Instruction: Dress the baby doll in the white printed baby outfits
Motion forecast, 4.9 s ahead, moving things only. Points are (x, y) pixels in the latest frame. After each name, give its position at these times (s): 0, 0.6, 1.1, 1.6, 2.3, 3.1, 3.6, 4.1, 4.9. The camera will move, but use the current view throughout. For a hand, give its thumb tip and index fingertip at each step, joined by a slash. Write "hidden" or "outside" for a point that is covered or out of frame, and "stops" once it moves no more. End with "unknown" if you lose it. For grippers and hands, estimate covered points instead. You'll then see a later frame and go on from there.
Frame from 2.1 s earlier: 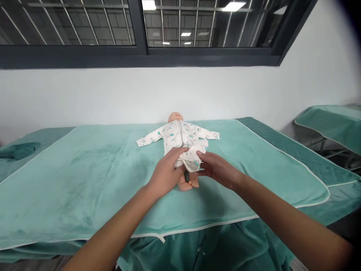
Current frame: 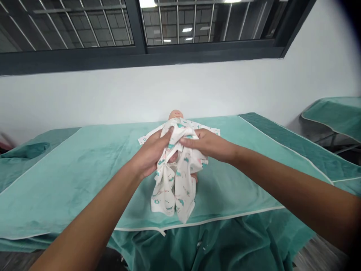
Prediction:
white printed baby pants: (178, 167) (184, 176) (185, 175) (184, 170) (189, 191) (189, 180) (189, 177) (188, 166) (181, 162)
left hand: (180, 132)/(178, 144) (194, 159)/(194, 154) (188, 165)/(192, 157) (184, 161)/(189, 156) (190, 173)/(191, 176) (196, 173)/(203, 165) (200, 160)/(202, 159) (192, 149)/(193, 146) (180, 136)/(179, 138)
right hand: (181, 144)/(180, 151) (188, 134)/(184, 146) (188, 131)/(179, 141) (188, 134)/(178, 138) (196, 177)/(196, 173) unknown

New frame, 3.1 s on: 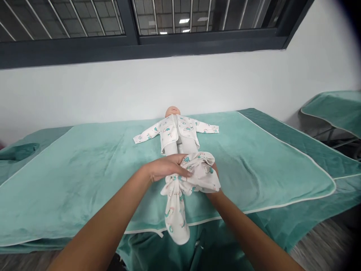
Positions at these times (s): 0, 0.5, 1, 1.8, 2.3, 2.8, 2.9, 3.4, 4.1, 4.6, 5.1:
white printed baby pants: (187, 181) (187, 176) (188, 163) (182, 155) (184, 149) (185, 153) (185, 154) (184, 152) (181, 151) (182, 151) (186, 160)
left hand: (193, 176)/(201, 166) (198, 161)/(200, 159) (189, 149)/(191, 146) (177, 135)/(176, 137) (181, 137)/(176, 138) (175, 131)/(173, 133) (174, 132)/(172, 134) (175, 136)/(171, 136) (172, 137)/(172, 139) (178, 141)/(176, 140) (182, 152)/(179, 152)

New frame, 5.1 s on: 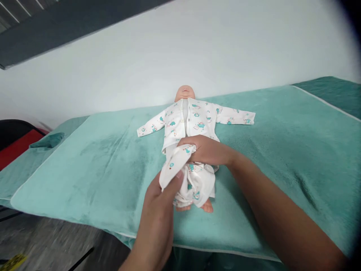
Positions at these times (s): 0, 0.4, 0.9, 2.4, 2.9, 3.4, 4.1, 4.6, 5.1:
white printed baby pants: (190, 179) (194, 189) (189, 197) (182, 172) (187, 172) stops
white printed baby jacket: (190, 121) (190, 121) (190, 121) (190, 121) (190, 121) (189, 117) (188, 117) (182, 123) (194, 113)
left hand: (181, 171)/(181, 161) (184, 196)/(185, 186) (172, 213)/(167, 208) (159, 159)/(159, 151) (151, 150)/(161, 151) (180, 139)/(179, 139) (165, 127)/(164, 134) (144, 141)/(139, 140) (167, 162)/(167, 159)
right hand: (181, 161)/(178, 157) (187, 167)/(181, 165) (185, 177)/(184, 169) (178, 155)/(183, 154) (183, 134)/(187, 139) (191, 134)/(195, 134) (194, 128)/(199, 133) (238, 133)/(242, 135) (207, 154)/(207, 149)

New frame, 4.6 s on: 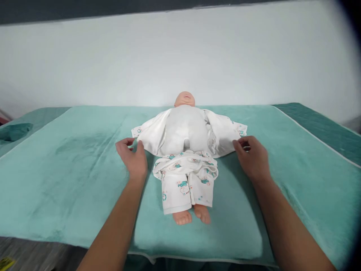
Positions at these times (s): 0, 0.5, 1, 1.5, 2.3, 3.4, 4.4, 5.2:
white printed baby pants: (186, 179) (188, 179) (187, 174) (187, 163) (188, 162) (190, 162) (192, 165) (190, 165)
white printed baby jacket: (189, 128) (207, 120) stops
left hand: (142, 143)/(136, 142) (169, 167)/(169, 165) (166, 148)/(165, 150) (169, 125)/(166, 127) (169, 131)/(169, 134) (169, 128)/(167, 134) (170, 124)/(165, 128) (169, 122)/(167, 125)
right hand: (237, 142)/(239, 145) (210, 162)/(210, 156) (211, 155)/(213, 156) (206, 126)/(211, 127) (205, 140)/(207, 140) (201, 133)/(201, 129) (205, 122)/(205, 125) (199, 120)/(202, 122)

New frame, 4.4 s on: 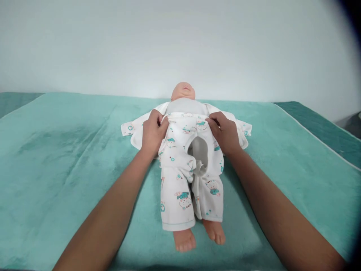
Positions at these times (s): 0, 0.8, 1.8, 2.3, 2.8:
white printed baby pants: (191, 167) (188, 167) (189, 160) stops
left hand: (166, 120)/(161, 125) (165, 117)/(163, 120) (168, 106)/(166, 109) (172, 107)/(174, 110) unknown
right hand: (208, 119)/(208, 122) (202, 116)/(204, 119) (204, 107)/(208, 111) (200, 108)/(200, 110) (200, 111)/(203, 112)

